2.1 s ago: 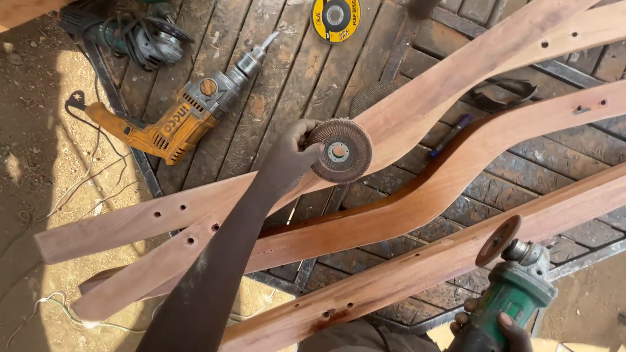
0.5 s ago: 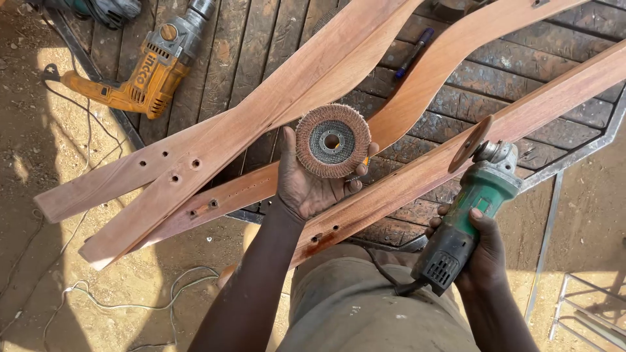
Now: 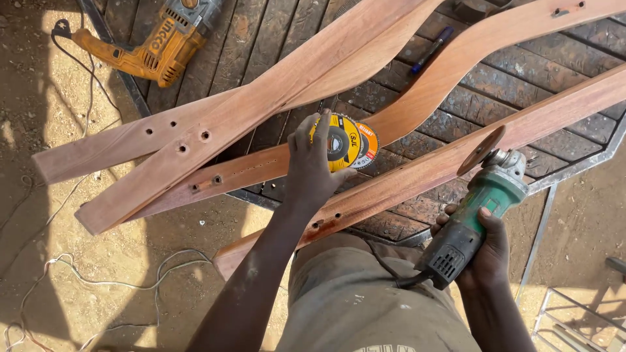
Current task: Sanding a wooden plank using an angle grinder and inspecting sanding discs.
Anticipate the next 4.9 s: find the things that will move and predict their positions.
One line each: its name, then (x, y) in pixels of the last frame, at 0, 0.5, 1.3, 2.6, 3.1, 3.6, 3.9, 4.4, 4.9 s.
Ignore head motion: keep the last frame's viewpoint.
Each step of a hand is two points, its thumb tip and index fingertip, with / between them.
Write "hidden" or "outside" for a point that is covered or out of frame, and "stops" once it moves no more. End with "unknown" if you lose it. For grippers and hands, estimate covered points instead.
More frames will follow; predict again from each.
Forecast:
green angle grinder: (476, 217) (479, 233) (474, 247) (469, 247) (492, 259) (508, 269) (506, 269) (497, 268) (523, 255)
worn brown flap disc: (481, 151) (488, 166) (484, 186) (477, 187) (526, 180) (550, 180) (546, 181) (518, 186) (610, 161)
yellow-label flap disc: (335, 143) (347, 148) (341, 119) (251, 202) (256, 198) (272, 195) (275, 192) (312, 163) (303, 151)
metal lock nut: hidden hidden hidden hidden (525, 179) (547, 180) (544, 179) (515, 184) (603, 160)
left hand: (357, 176)/(325, 115) (336, 134)/(332, 130) (310, 151)/(306, 132) (275, 187)/(270, 188) (274, 163)/(282, 179) (273, 203)/(299, 174) (277, 202)/(302, 171) (292, 154)/(295, 152) (413, 173)/(410, 131)
right hand: (481, 215)/(452, 210) (479, 229)/(457, 218) (482, 244)/(454, 231) (480, 245)/(449, 231) (530, 255)/(473, 226) (551, 256)/(485, 233) (550, 259)/(482, 233) (531, 260)/(472, 241) (573, 258)/(497, 228)

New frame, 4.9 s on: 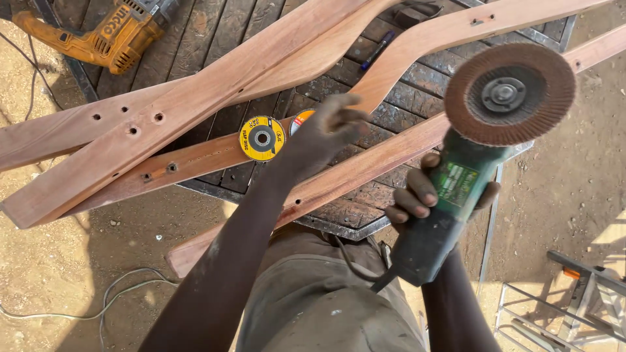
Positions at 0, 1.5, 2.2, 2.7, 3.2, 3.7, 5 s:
green angle grinder: (454, 191) (419, 258) (415, 256) (421, 280) (417, 267) (421, 279) (402, 292)
worn brown flap disc: (509, 94) (407, 176) (399, 182) (423, 211) (417, 185) (424, 189) (417, 205)
metal lock nut: (504, 94) hidden hidden hidden (439, 190) (448, 199) (445, 226)
left hand: (358, 129)/(358, 102) (437, 215)/(405, 187) (430, 221)/(401, 188) (450, 237)/(417, 196) (442, 237)/(417, 200) (451, 249)/(423, 203) (424, 263)/(408, 221)
right hand: (493, 189)/(430, 166) (431, 192)/(426, 150) (414, 206)/(408, 174) (460, 247)/(441, 224) (437, 202)/(453, 183) (449, 208)/(458, 186) (440, 241)/(455, 218)

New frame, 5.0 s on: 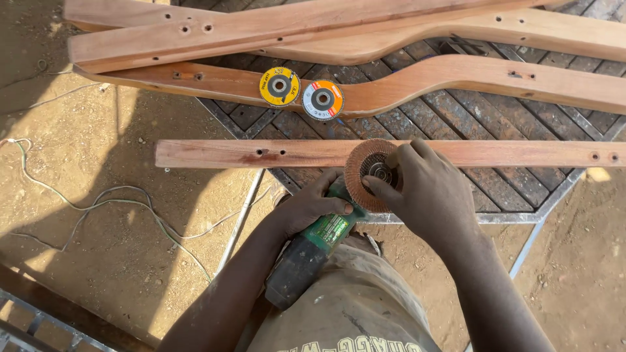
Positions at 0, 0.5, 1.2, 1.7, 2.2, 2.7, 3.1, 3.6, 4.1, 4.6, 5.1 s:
green angle grinder: (319, 238) (313, 243) (308, 240) (306, 229) (295, 211) (260, 173) (249, 154) (277, 173) (320, 190) (322, 207) (315, 217)
worn brown flap disc: (375, 174) (362, 177) (362, 171) (353, 160) (332, 146) (303, 7) outside hidden hidden hidden hidden
yellow-label flap disc: (279, 86) (279, 86) (279, 86) (279, 86) (279, 86) (279, 86) (279, 81) (296, 98) (355, 126) (362, 135) (352, 143)
metal lock nut: (379, 173) (367, 185) (358, 172) (406, 135) hidden hidden hidden hidden hidden hidden (370, 125)
left hand: (349, 211)/(358, 180) (342, 216)/(350, 184) (334, 211)/(343, 178) (328, 198)/(337, 170) (311, 178)/(317, 156) (270, 144)/(275, 131) (253, 125)/(261, 115) (286, 127)/(282, 110) (350, 160)/(337, 117) (357, 175)/(340, 133) (336, 186)/(337, 153)
right hand: (369, 185)/(393, 171) (386, 199)/(354, 183) (354, 189)/(376, 174) (399, 160)/(398, 122) (340, 116)/(338, 126) (301, 19)/(293, 34) (282, 102)/(281, 83) (305, 65)/(311, 92) (367, 96)/(370, 120) (374, 110)/(383, 131) (376, 129)/(371, 107)

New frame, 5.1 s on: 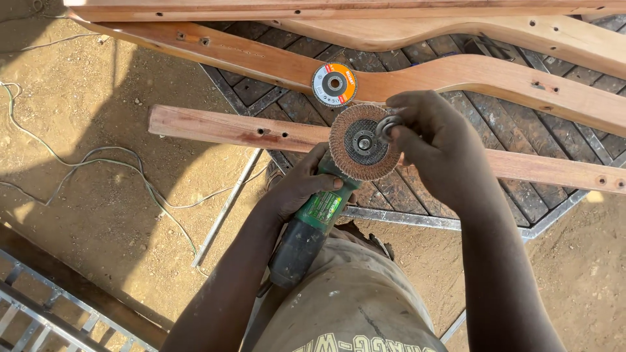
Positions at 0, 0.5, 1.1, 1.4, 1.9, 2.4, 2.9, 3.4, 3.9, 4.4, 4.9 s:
green angle grinder: (315, 215) (315, 223) (312, 228) (313, 226) (312, 226) (316, 233) (350, 209) (336, 220) (334, 216) (332, 229) (329, 232)
yellow-label flap disc: (365, 142) (363, 151) (366, 160) (371, 161) (366, 159) (373, 181) (363, 124) (382, 151) (385, 152) (386, 175) (393, 183)
metal lock nut: (389, 127) (365, 151) (365, 159) (369, 162) (363, 159) (379, 180) (383, 167) (387, 152) (392, 151) (394, 168) (396, 184)
left hand: (342, 186)/(347, 149) (342, 194)/(349, 162) (342, 197)/(349, 165) (348, 200)/(354, 163) (344, 197)/(350, 160) (348, 209)/(357, 169) (358, 170)/(357, 150) (365, 188)/(373, 161) (364, 189)/(369, 158) (363, 204)/(367, 165) (365, 212)/(367, 167)
right hand: (396, 133)/(394, 108) (366, 159)/(365, 147) (362, 160)/(377, 151) (373, 145)/(391, 164) (364, 157)/(382, 154) (357, 199)/(341, 146) (341, 118)/(363, 95) (388, 162)/(385, 141) (389, 166)/(396, 146) (382, 168)/(387, 139) (411, 171)/(415, 154)

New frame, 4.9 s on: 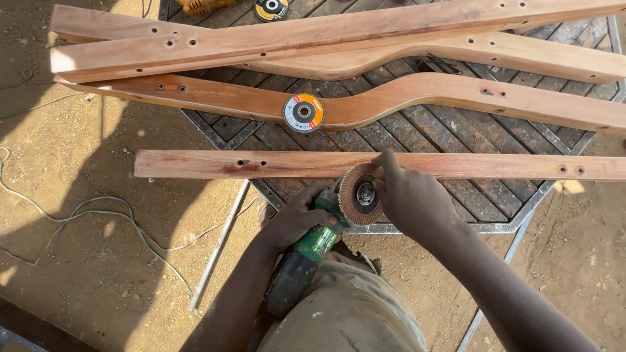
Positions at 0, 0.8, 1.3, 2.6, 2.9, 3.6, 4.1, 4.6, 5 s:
green angle grinder: (309, 246) (307, 225) (334, 200) (353, 201) (324, 196) (209, 196) (279, 198) (245, 197) (216, 196)
yellow-label flap disc: (363, 194) (331, 161) (359, 121) (355, 140) (320, 132) (202, 162) (283, 162) (244, 164) (216, 161)
metal lock nut: (366, 194) (362, 151) (360, 121) (355, 141) hidden hidden hidden hidden hidden
left hand: (339, 223)/(339, 182) (328, 195)/(337, 166) (353, 164)/(338, 123) (352, 260)/(331, 197) (260, 209)/(267, 199) (155, 151)/(152, 152) (155, 153)/(153, 153) (143, 148)/(149, 151) (142, 148)/(150, 151)
right hand: (376, 180)/(377, 164) (319, 168)/(318, 135) (355, 187)/(341, 180) (356, 183)/(351, 183) (326, 182)/(308, 180) (190, 218)/(226, 203) (253, 205)/(284, 204) (220, 215)/(252, 210) (192, 212)/(227, 205)

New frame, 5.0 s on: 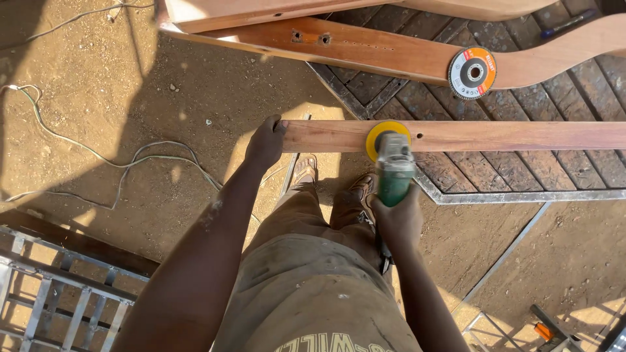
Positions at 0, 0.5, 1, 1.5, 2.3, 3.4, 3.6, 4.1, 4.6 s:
green angle grinder: (393, 181) (481, 177) (377, 168) (459, 169) (445, 162) (366, 178) (413, 181) (368, 185) (456, 189)
yellow-label flap disc: (388, 140) (476, 138) (360, 135) (459, 129) (441, 122) (355, 146) (407, 146) (359, 152) (458, 153)
left hand: (284, 118)/(279, 116) (280, 125)/(279, 122) (280, 128)/(278, 126) (280, 130)/(279, 128) (278, 130)/(274, 130) (280, 127)/(274, 130) (280, 127)/(274, 131) (280, 126)/(275, 131) (252, 124)/(262, 134)
right hand: (373, 199)/(402, 189) (449, 184)/(484, 184) (380, 195)/(401, 173) (432, 181)/(464, 176) (418, 176)/(451, 171) (361, 209)/(387, 190) (394, 204)/(422, 196) (358, 212)/(384, 198) (426, 198)/(463, 200)

